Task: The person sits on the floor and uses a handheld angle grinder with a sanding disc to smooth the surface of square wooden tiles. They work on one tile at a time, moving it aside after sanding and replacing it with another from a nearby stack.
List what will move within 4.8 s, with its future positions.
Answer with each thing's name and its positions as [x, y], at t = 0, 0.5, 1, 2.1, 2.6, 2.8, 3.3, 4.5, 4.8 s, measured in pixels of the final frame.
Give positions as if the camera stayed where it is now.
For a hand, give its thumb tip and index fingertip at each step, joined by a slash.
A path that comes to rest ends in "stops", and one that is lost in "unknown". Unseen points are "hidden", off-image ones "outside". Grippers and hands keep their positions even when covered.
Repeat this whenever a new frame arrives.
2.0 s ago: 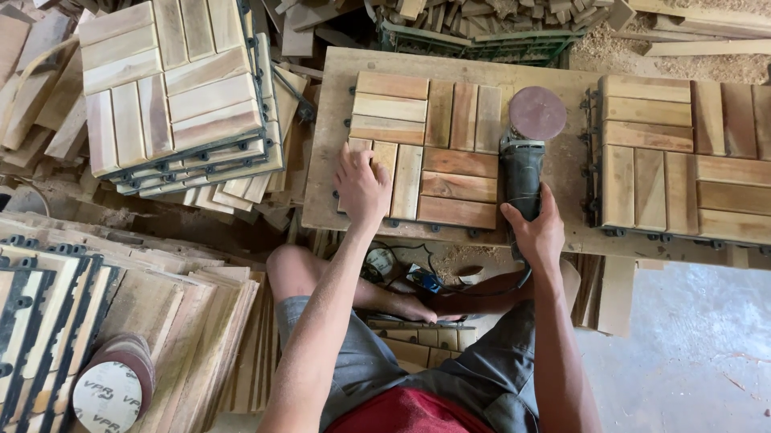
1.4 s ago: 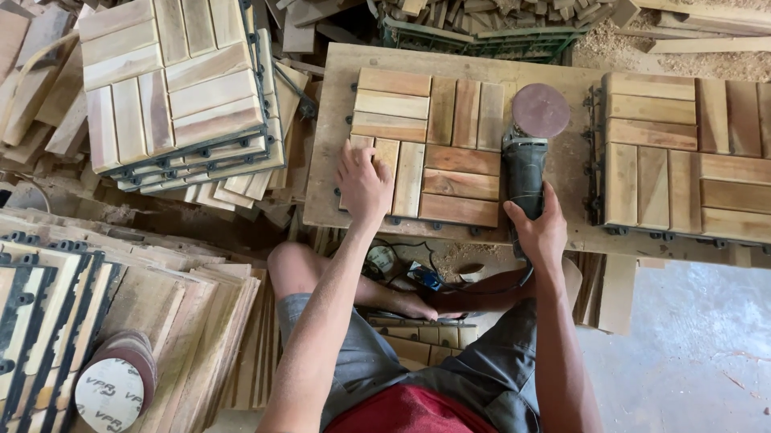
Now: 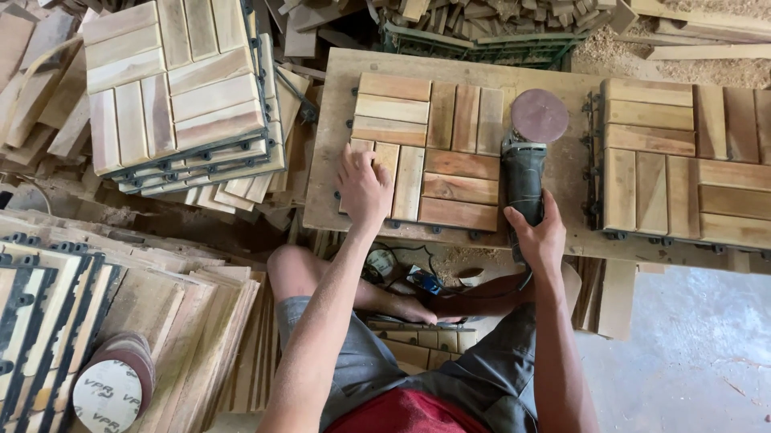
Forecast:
angle grinder with sanding disc: [526, 171] [526, 172] [526, 172] [526, 173] [525, 173] [524, 174] [525, 172] [503, 295] [517, 318]
left hand: [379, 169]/[373, 158] [379, 169]/[373, 159] [381, 171]/[373, 159] [379, 170]/[372, 159] [379, 171]/[372, 159] [379, 171]/[372, 160] [417, 177]/[400, 148] [531, 363]/[510, 310] [528, 407]/[536, 317]
right hand: [504, 206]/[543, 188] [503, 207]/[542, 189] [503, 207]/[543, 189] [504, 207]/[543, 189] [503, 211]/[543, 189] [500, 196]/[541, 183] [498, 176]/[543, 170] [511, 290]/[512, 299] [541, 330]/[520, 266]

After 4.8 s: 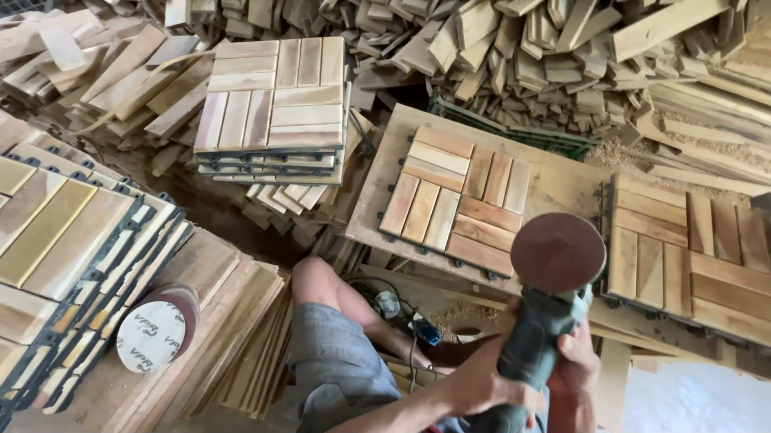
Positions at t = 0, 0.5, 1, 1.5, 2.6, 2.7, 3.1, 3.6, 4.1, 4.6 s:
angle grinder with sanding disc: [538, 330] [564, 345] [536, 329] [526, 335] [499, 290] [497, 288] [521, 291] [540, 308] [540, 307] [519, 288]
square wooden slat tile: [461, 195] [461, 195] [461, 195] [461, 195] [462, 197] [463, 197] [462, 198] [463, 242] [464, 223] [462, 226]
left hand: [545, 397]/[554, 334] outside/[574, 387] [541, 397]/[544, 368] [532, 388]/[531, 386] [420, 202]/[401, 191] [417, 197]/[400, 187] [415, 198]/[398, 187] [435, 202]/[430, 188] [448, 192]/[438, 170] [450, 186]/[444, 167]
right hand: [559, 340]/[542, 292] [553, 380]/[635, 316] [553, 314]/[584, 284] [534, 312]/[561, 281] [474, 284]/[497, 242] [469, 283]/[491, 241] [498, 285]/[525, 247] [515, 302]/[549, 262] [514, 302]/[545, 262] [496, 283]/[513, 244]

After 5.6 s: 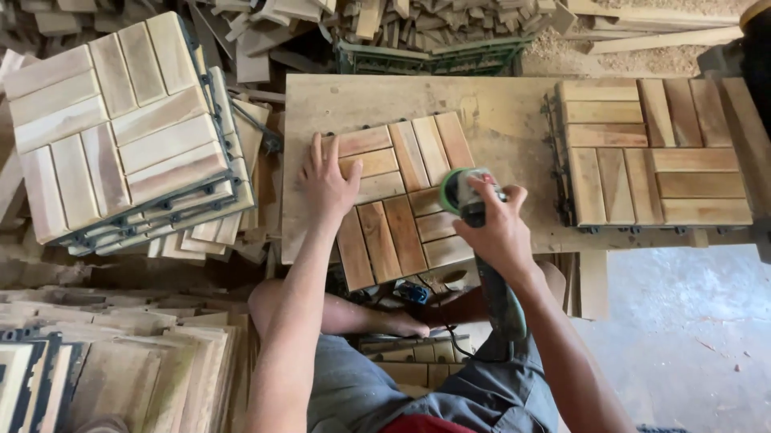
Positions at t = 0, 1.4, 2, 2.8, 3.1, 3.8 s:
angle grinder with sanding disc: [484, 235] [489, 224] [485, 215] [492, 214] [491, 217] [495, 221]
right hand: [460, 227]/[476, 183] [463, 209]/[477, 167] [463, 203]/[474, 162] [471, 201]/[483, 160] [468, 205]/[480, 164] [472, 206]/[485, 165]

